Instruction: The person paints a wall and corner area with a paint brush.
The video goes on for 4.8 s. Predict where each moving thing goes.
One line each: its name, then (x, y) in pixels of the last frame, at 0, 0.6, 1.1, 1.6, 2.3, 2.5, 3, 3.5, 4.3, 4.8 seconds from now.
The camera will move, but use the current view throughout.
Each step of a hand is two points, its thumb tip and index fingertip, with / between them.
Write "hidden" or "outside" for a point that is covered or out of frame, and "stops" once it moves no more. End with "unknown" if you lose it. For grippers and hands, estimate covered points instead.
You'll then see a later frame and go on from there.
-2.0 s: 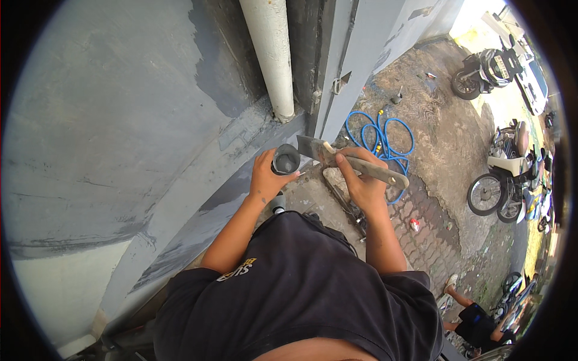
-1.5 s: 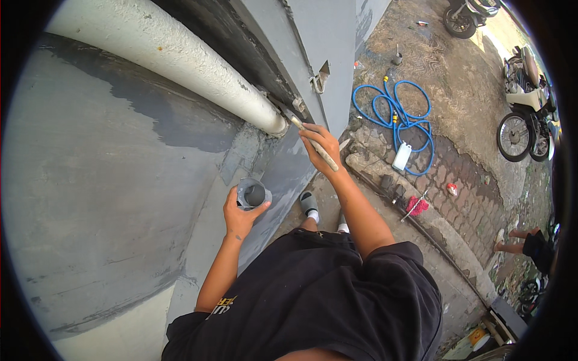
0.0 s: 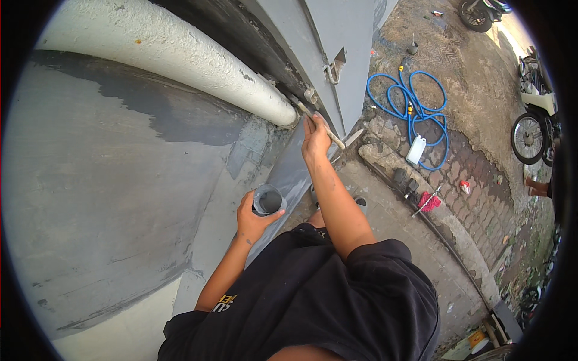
wooden-handled paint brush: (318, 121) (327, 139) (347, 148) (347, 146) (349, 144) (349, 137) (360, 153) (384, 116) (357, 133) (374, 123)
plastic cup of gray paint: (268, 200) (272, 198) (282, 194) (280, 196) (283, 199) (284, 199) (287, 197) (278, 192) (278, 179) (284, 162)
left hand: (280, 210)/(263, 192) (284, 208)/(267, 189) (294, 206)/(275, 185) (294, 208)/(275, 188) (298, 211)/(279, 192) (299, 211)/(280, 192) (302, 209)/(282, 189) (292, 204)/(271, 185) (291, 189)/(270, 170) (296, 178)/(280, 154)
right hand: (316, 116)/(316, 113) (329, 135)/(329, 132) (353, 150)/(354, 145) (354, 148)/(353, 145) (357, 147)/(355, 145) (354, 136)/(351, 134) (372, 160)/(369, 155) (405, 134)/(396, 120) (365, 139)/(364, 130) (400, 148)/(393, 131)

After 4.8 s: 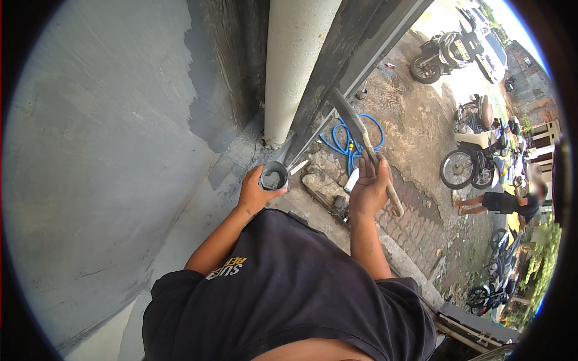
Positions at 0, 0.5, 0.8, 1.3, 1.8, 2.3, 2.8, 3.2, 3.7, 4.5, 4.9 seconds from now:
wooden-handled paint brush: (369, 149) (363, 148) (344, 154) (344, 158) (396, 133) (427, 52) hidden (406, 84) hidden hidden hidden
plastic cup of gray paint: (274, 176) (279, 173) (281, 175) (275, 175) (282, 172) (283, 173) (288, 173) (292, 170) (298, 168) (289, 166) (291, 168)
left hand: (285, 190)/(269, 169) (288, 188)/(277, 164) (289, 190)/(277, 164) (285, 190)/(272, 166) (291, 188)/(281, 164) (292, 188)/(282, 166) (297, 189)/(285, 165) (301, 185)/(288, 161) (308, 184)/(295, 156) (299, 183)/(284, 156) (301, 186)/(288, 158)
right hand: (387, 165)/(380, 155) (362, 151)/(363, 146) (344, 150)/(343, 150) (346, 146)/(344, 149) (383, 122)/(391, 122) (402, 47)/(409, 36) unknown

